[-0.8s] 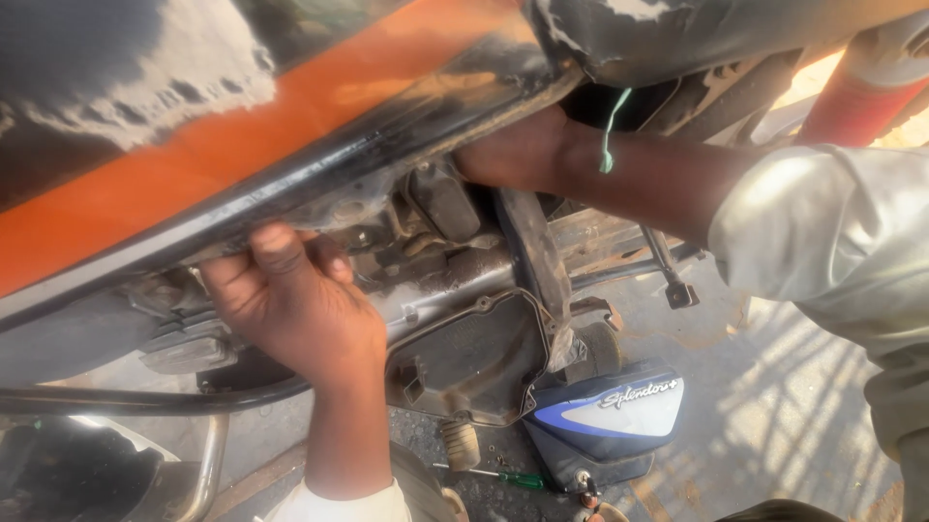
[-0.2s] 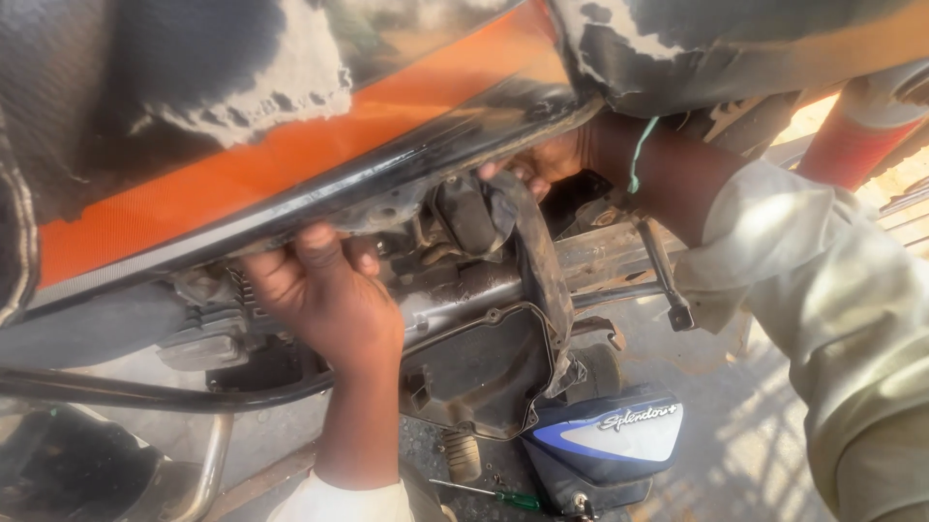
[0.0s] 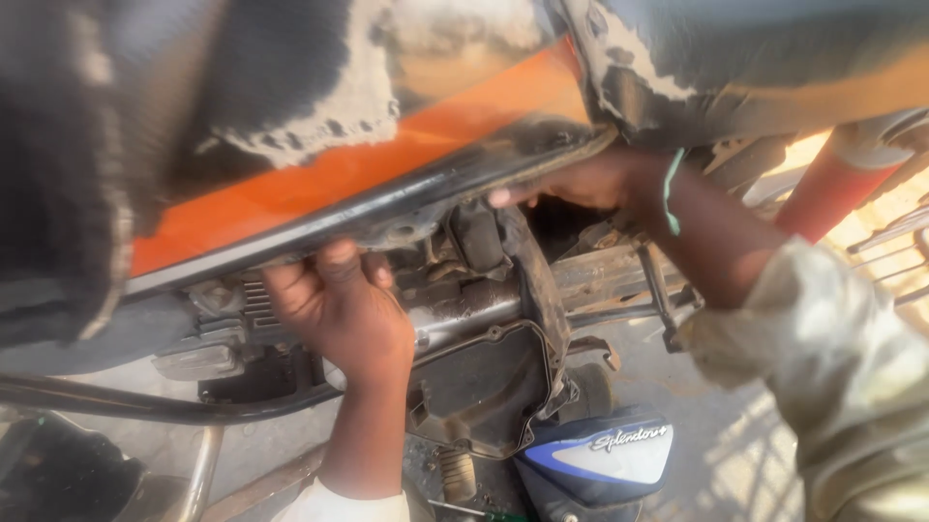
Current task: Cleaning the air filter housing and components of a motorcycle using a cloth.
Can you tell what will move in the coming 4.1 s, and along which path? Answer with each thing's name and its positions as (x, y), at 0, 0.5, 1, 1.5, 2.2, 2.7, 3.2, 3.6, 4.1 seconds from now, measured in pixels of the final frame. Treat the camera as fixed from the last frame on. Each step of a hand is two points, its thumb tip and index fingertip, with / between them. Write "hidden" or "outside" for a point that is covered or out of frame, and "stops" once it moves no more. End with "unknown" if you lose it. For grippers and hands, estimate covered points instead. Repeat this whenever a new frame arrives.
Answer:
dirty grey cloth: (534, 283) (530, 306) (542, 299) (549, 298) (561, 274) (609, 281) (623, 306) (560, 237) (632, 334)
left hand: (335, 238)/(317, 223) (338, 242)/(318, 226) (344, 236)/(321, 220) (341, 248)/(324, 230) (339, 250)/(328, 239) (321, 262)/(312, 254) (329, 256)/(321, 247) (339, 253)/(332, 242) (363, 273)/(354, 266)
right hand: (490, 195)/(473, 186) (488, 218)/(464, 194) (505, 284)/(492, 205) (488, 179)/(478, 168) (544, 220)/(516, 194) (657, 294)/(585, 240) (679, 301)/(613, 266) (588, 258)/(584, 192) (671, 319)/(669, 319)

